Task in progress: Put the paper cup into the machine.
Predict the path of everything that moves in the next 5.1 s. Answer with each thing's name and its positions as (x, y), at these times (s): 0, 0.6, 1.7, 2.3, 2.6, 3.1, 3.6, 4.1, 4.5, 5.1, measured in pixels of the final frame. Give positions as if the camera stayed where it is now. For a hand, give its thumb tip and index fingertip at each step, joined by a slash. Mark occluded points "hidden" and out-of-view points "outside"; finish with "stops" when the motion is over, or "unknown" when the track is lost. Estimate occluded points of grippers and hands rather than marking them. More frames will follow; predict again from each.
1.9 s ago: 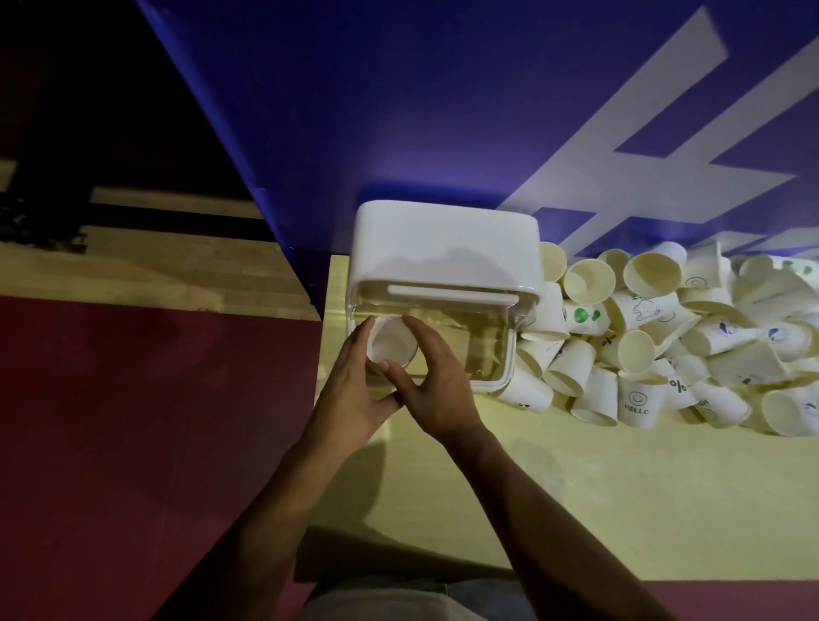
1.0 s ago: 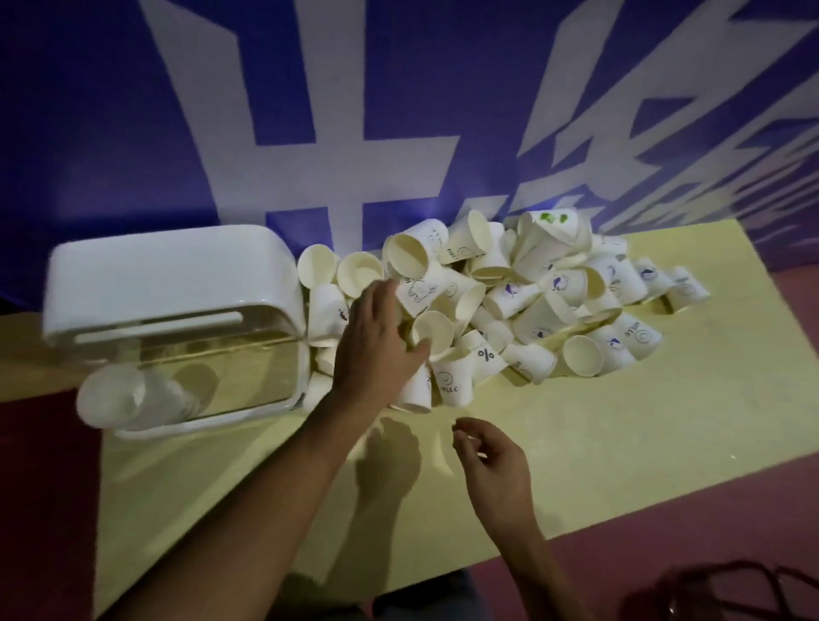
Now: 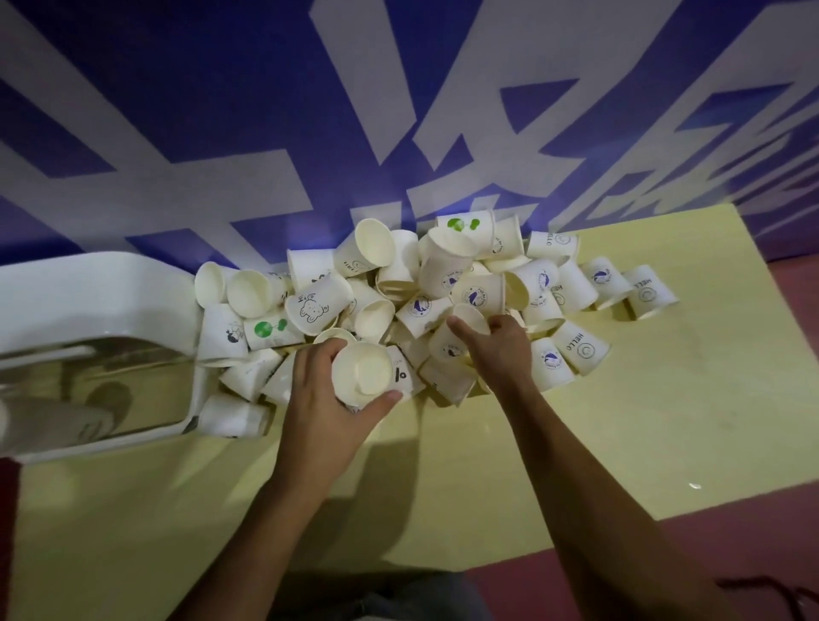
white paper cup with faint print: (362, 374) (290, 389) outside outside hidden hidden hidden hidden hidden hidden
white paper cup with small logo: (458, 333) (390, 368) outside outside (2, 426) outside stops
white paper cup with animal drawing: (319, 303) (319, 303) (319, 303) (319, 303) (319, 303) (319, 303) (319, 303) (321, 305) (309, 345) (224, 377)
white paper cup: (444, 261) (444, 261) (444, 261) (444, 261) (444, 261) (444, 261) (444, 261) (444, 261) (446, 259) (416, 280)
left hand: (396, 399)/(348, 349) (317, 414)/(272, 355) outside outside outside outside (213, 413)/(196, 355) (314, 338)/(296, 292) (325, 365)/(282, 316) (259, 392)/(209, 351)
right hand: (447, 317)/(473, 322) (355, 386)/(401, 339) outside outside outside outside (237, 486)/(226, 474) (422, 460)/(413, 455) (435, 258)/(480, 248) (377, 295)/(413, 258)

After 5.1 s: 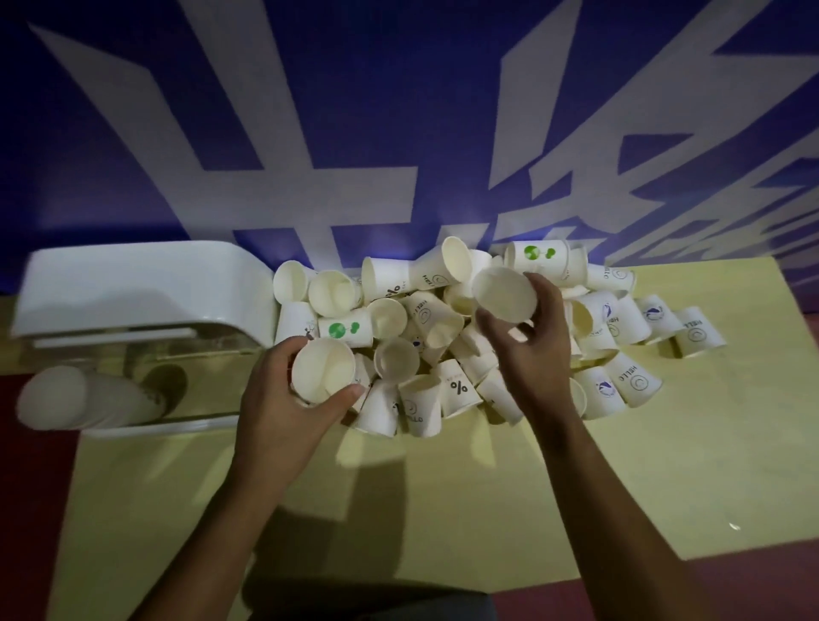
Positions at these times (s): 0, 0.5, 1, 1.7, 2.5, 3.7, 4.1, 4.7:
white paper cup stack: (113, 401) hidden hidden hidden hidden (129, 357) (120, 360) (120, 360)
white paper cup with animal drawing: (324, 371) (80, 418) outside (21, 416) hidden hidden hidden hidden
white paper cup: (503, 298) (232, 400) (50, 426) outside (51, 394) (88, 344) (73, 351) (73, 351)
left hand: (360, 389)/(315, 345) (124, 443)/(81, 383) outside (54, 422)/(34, 379) (89, 450)/(29, 371) (108, 405)/(83, 345) (100, 438)/(67, 376) (367, 416)/(346, 360)
right hand: (482, 310)/(519, 279) (182, 430)/(225, 379) outside/(36, 397) outside outside/(42, 362) (61, 372)/(107, 352) (88, 409)/(160, 364) (382, 507)/(381, 498)

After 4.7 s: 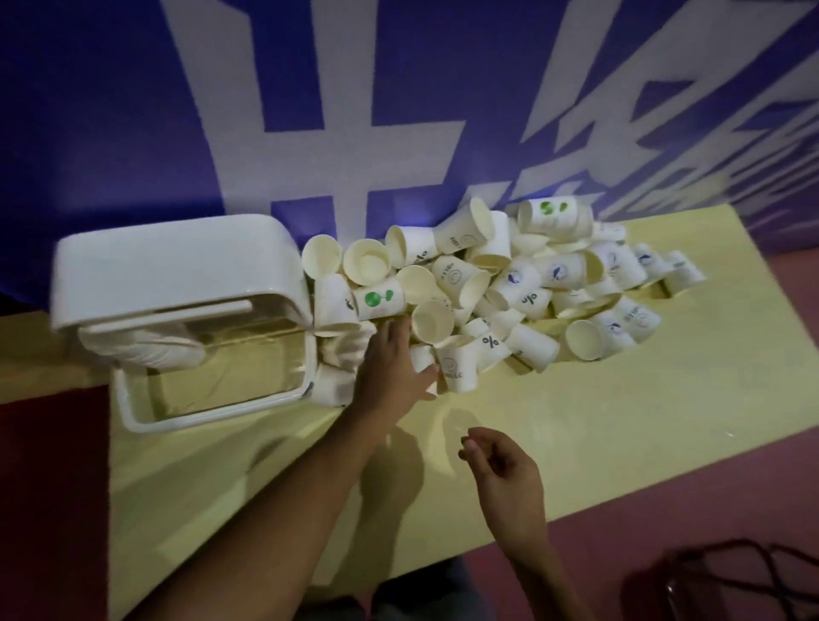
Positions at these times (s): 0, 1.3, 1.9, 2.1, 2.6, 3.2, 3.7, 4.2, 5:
white paper cup: (431, 323) (384, 383) (168, 394) (222, 373) (257, 374) hidden hidden hidden hidden
white paper cup: (585, 339) (619, 339) (301, 388) (290, 381) (266, 363) (267, 371) stops
white HELLO paper cup: (461, 280) (461, 280) (461, 280) (461, 280) (461, 280) (461, 280) (461, 280) (473, 291) (434, 363)
white paper cup: (532, 347) (532, 347) (532, 347) (532, 347) (532, 347) (532, 347) (532, 347) (532, 347) (569, 349)
left hand: (438, 367)/(407, 320) (417, 395)/(372, 356) (202, 401)/(143, 369) (243, 385)/(200, 346) (281, 398)/(249, 345) (272, 408)/(241, 349) (438, 372)/(414, 327) (473, 303)/(493, 263) (470, 382)/(426, 335)
right hand: (469, 444)/(467, 436) (597, 342)/(624, 327) (284, 409)/(320, 360) (264, 398)/(310, 354) (235, 384)/(275, 338) (247, 385)/(274, 328) (455, 418)/(455, 399) (596, 412)/(592, 399) (568, 368)/(596, 333)

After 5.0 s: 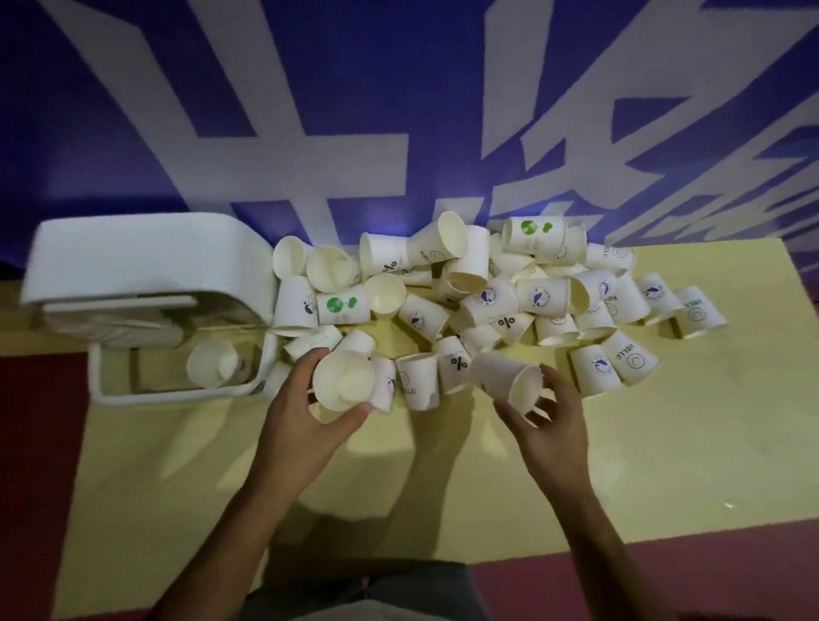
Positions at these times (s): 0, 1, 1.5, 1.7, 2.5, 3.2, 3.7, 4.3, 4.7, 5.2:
white HELLO paper cup: (344, 380) (206, 364) hidden hidden hidden hidden hidden hidden hidden hidden
white paper cup: (505, 380) (227, 368) (214, 367) (218, 365) (198, 369) (198, 369) (198, 369) hidden hidden hidden
white paper cup with percent sign: (454, 364) (454, 364) (454, 364) (454, 364) (454, 364) (474, 365) (394, 370) (219, 367) (176, 354) (188, 365)
white paper cup with blue logo: (489, 301) (489, 301) (489, 301) (489, 301) (489, 301) (489, 301) (472, 299) (341, 350) (249, 361) (188, 364)
left hand: (369, 406)/(333, 351) (210, 384)/(186, 340) (196, 411)/(175, 342) (199, 411)/(174, 345) (409, 396)/(414, 342) (478, 393)/(474, 334) (421, 398)/(382, 345) (243, 394)/(208, 342) (190, 377)/(160, 328) (205, 398)/(172, 330)
right hand: (497, 401)/(538, 365) (170, 388)/(239, 338) (158, 386)/(205, 343) (179, 381)/(207, 335) (397, 474)/(399, 456) (522, 354)/(528, 353) (483, 271)/(488, 292) (310, 365)/(350, 330) (202, 380)/(254, 342) (137, 389)/(198, 340)

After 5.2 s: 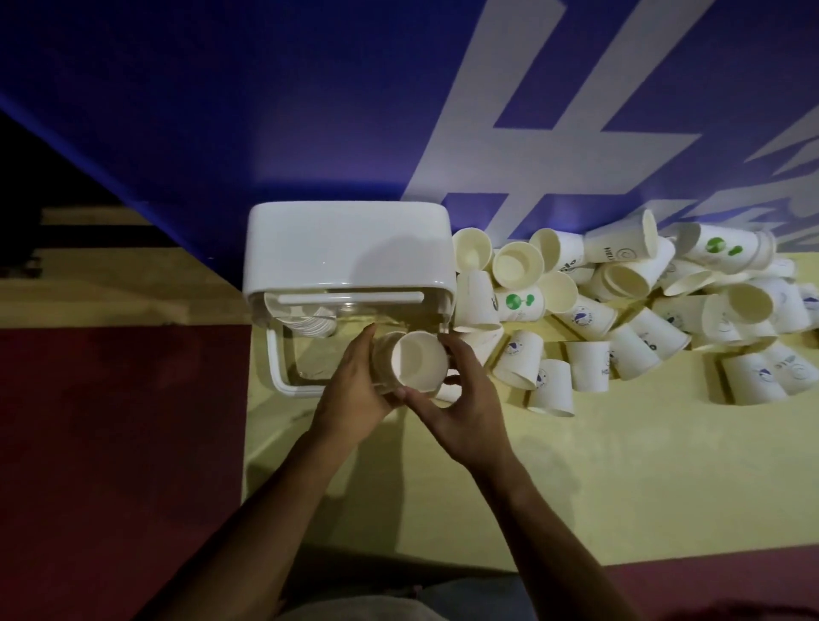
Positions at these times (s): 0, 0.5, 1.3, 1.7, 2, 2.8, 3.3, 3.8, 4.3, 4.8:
white paper cup with blue logo: (416, 361) (401, 357) (400, 359) (400, 359) (400, 359) (400, 359) hidden hidden hidden hidden
white paper cup with line drawing: (621, 238) (621, 238) (621, 238) (624, 240) (652, 259) (592, 370) (421, 363) (402, 355) hidden hidden
white paper cup with blue logo: (687, 315) (687, 315) (687, 315) (687, 315) (687, 315) (691, 308) (594, 367) (511, 376) (409, 355) (407, 360)
left hand: (412, 393)/(371, 322) (422, 403)/(398, 342) (647, 348)/(624, 285) (656, 268)/(637, 208) (698, 291)/(661, 241) (638, 402)/(596, 348) (462, 393)/(409, 339) (419, 379)/(393, 328) (415, 400)/(376, 319) (423, 415)/(386, 333)
right hand: (399, 387)/(439, 339) (389, 379)/(415, 326) (620, 460)/(615, 447) (715, 442)/(708, 431) (736, 330)/(748, 327) (673, 308)/(704, 306) (584, 372)/(618, 360) (491, 388)/(535, 352) (385, 378)/(416, 328) (388, 375)/(411, 321)

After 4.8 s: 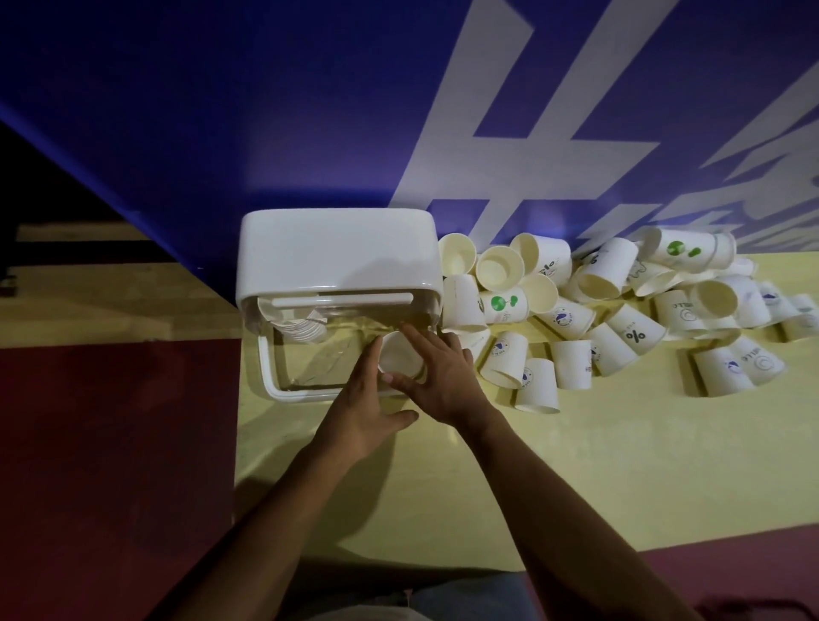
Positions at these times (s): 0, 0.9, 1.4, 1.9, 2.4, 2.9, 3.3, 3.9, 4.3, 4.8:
white paper cup with blue logo: (401, 357) (416, 352) (416, 352) (416, 352) (416, 352) hidden hidden hidden hidden hidden
plain white paper cup: (607, 269) (598, 265) (620, 305) (601, 333) (480, 374) (405, 354) (406, 346) hidden hidden hidden
white paper cup with green logo: (678, 248) (678, 248) (678, 248) (711, 249) (590, 357) (487, 360) (491, 357) (410, 351) (402, 357) (394, 355)
left hand: (419, 411)/(380, 331) (635, 299)/(592, 253) (665, 324)/(638, 273) (661, 349)/(614, 300) (529, 398)/(487, 343) (432, 379)/(393, 322) (426, 364)/(398, 316) (421, 395)/(382, 320) (421, 407)/(387, 328) (533, 382)/(516, 325)
right hand: (383, 372)/(404, 320) (668, 450)/(663, 443) (722, 296)/(745, 269) (704, 280)/(736, 241) (597, 380)/(611, 335) (491, 369)/(523, 336) (491, 368)/(524, 335) (385, 375)/(416, 323) (382, 373)/(406, 324) (536, 411)/(539, 389)

